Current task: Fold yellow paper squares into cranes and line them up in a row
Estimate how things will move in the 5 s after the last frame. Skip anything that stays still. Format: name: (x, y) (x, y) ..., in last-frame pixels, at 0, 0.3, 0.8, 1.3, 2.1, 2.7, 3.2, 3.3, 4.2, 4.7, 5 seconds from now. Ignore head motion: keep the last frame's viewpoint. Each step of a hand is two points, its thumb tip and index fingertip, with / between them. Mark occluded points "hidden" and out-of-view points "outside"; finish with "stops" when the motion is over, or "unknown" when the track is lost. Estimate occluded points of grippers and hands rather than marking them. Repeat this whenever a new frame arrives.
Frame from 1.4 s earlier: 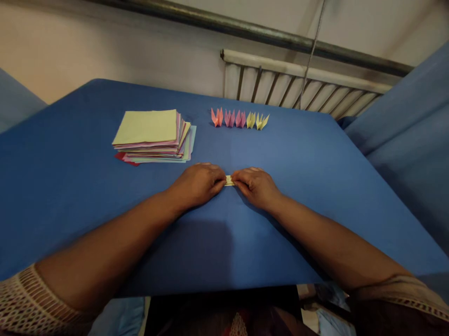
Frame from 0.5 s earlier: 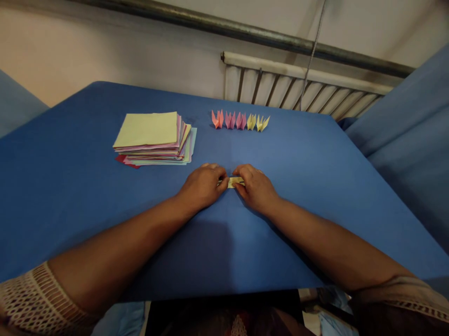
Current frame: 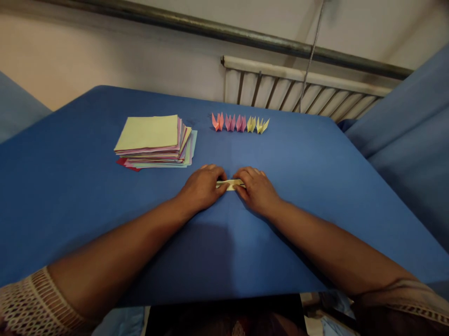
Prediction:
right hand: (235, 186)/(233, 180) (235, 186)/(233, 185) (235, 186)/(232, 181) (235, 186)/(231, 178) (235, 184)/(233, 180) (235, 185)/(233, 182) (236, 185)/(235, 182) (235, 185)/(235, 183) (227, 177)/(231, 177) stops

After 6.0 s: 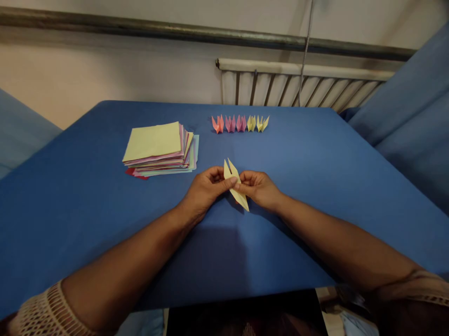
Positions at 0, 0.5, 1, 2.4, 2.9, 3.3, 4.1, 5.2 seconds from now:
folded yellow origami paper: (236, 185) (233, 189) (236, 180) (237, 182) (244, 174) (244, 175) (243, 180) (235, 174)
left hand: (237, 178)/(232, 174) (221, 159)/(221, 165) (239, 179)/(230, 179) (247, 192)/(240, 192) (243, 183)/(244, 190) (252, 202)/(245, 207) (240, 190)/(241, 179) (232, 176)/(231, 172)
right hand: (229, 188)/(237, 188) (228, 194)/(236, 193) (235, 177)/(237, 182) (235, 173)/(247, 181) (243, 166)/(249, 174) (243, 166)/(250, 175) (238, 171)/(244, 177) (242, 176)/(236, 169)

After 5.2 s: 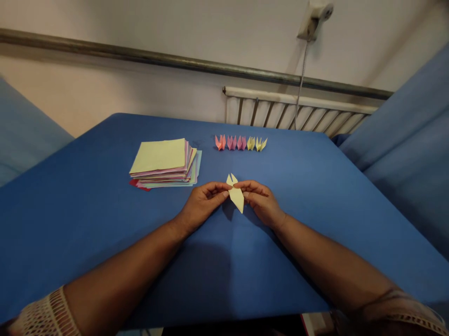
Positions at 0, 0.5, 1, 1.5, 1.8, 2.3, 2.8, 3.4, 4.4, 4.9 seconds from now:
folded yellow origami paper: (235, 192) (233, 192) (234, 193) (235, 193) (233, 197) (232, 195) (232, 199) (235, 205) (236, 200) (236, 193)
left hand: (232, 194)/(231, 190) (232, 196)/(230, 189) (231, 195)/(230, 188) (233, 197)/(232, 190) (234, 194)/(230, 192) (233, 194)/(225, 187) (233, 196)/(227, 199) (233, 192)/(230, 196) stops
right hand: (241, 195)/(235, 187) (240, 195)/(236, 186) (238, 195)/(235, 186) (236, 195)/(237, 188) (235, 196)/(238, 192) (234, 195)/(241, 193) (233, 195)/(236, 197) (237, 195)/(242, 203) (236, 194)/(241, 199) (239, 189)/(242, 196)

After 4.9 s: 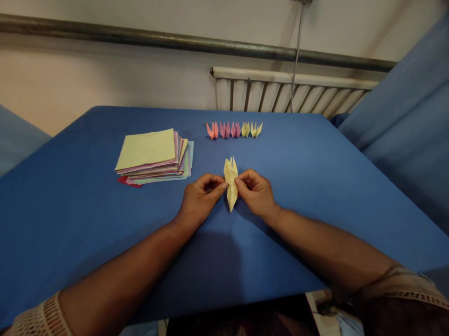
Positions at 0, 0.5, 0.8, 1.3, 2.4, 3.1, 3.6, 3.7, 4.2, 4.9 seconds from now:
folded yellow origami paper: (232, 184) (223, 181) (228, 187) (228, 188) (227, 172) (228, 176) (230, 178) (230, 177) (228, 181) (233, 180)
left hand: (230, 185)/(224, 184) (227, 182)/(226, 182) (229, 185)/(221, 178) (226, 187)/(220, 182) (231, 188)/(226, 185) (229, 184)/(224, 187) (229, 184)/(224, 178) (229, 182)/(227, 181) (230, 185)/(222, 187) (234, 191)/(228, 193)
right hand: (234, 179)/(238, 186) (233, 188)/(228, 182) (230, 186)/(238, 182) (231, 185)/(240, 183) (233, 186)/(233, 185) (232, 181)/(236, 185) (232, 183)/(239, 177) (232, 183)/(239, 178) (227, 185)/(234, 184) (234, 179)/(238, 184)

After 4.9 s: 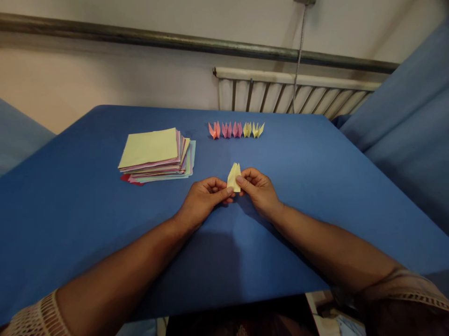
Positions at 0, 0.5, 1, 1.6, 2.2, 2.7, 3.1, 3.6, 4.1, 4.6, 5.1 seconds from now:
folded yellow origami paper: (234, 178) (230, 177) (229, 177) (231, 182) (229, 175) (229, 173) (230, 172) (227, 173) (233, 173) (230, 176) (229, 178)
left hand: (236, 190)/(229, 192) (234, 187)/(227, 193) (231, 189)/(226, 195) (231, 186)/(224, 190) (230, 181)/(224, 183) (234, 187)/(225, 185) (233, 185)/(224, 185) (233, 189)/(226, 182) (230, 189)/(225, 178) (229, 186)/(222, 178) (233, 190)/(224, 183)
right hand: (235, 177)/(240, 183) (234, 179)/(236, 185) (232, 183)/(235, 189) (236, 176)/(236, 187) (231, 182)/(232, 185) (231, 182)/(234, 184) (230, 183)/(235, 180) (232, 184)/(230, 183) (235, 183)/(235, 183) (234, 185)/(234, 185) (229, 189)/(230, 192)

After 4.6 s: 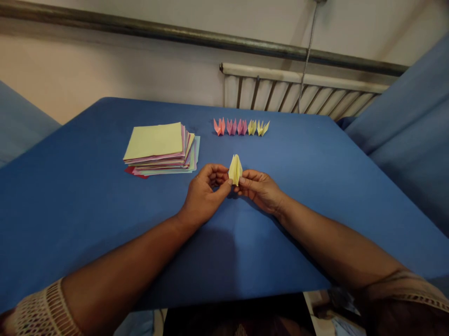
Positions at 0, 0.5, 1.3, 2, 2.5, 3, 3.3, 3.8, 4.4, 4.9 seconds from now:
folded yellow origami paper: (235, 171) (233, 173) (234, 171) (230, 174) (228, 174) (234, 180) stops
left hand: (234, 181)/(227, 173) (237, 185)/(229, 178) (235, 182)/(226, 182) (236, 179)/(229, 181) (237, 178)/(227, 180) (242, 184)/(236, 183) stops

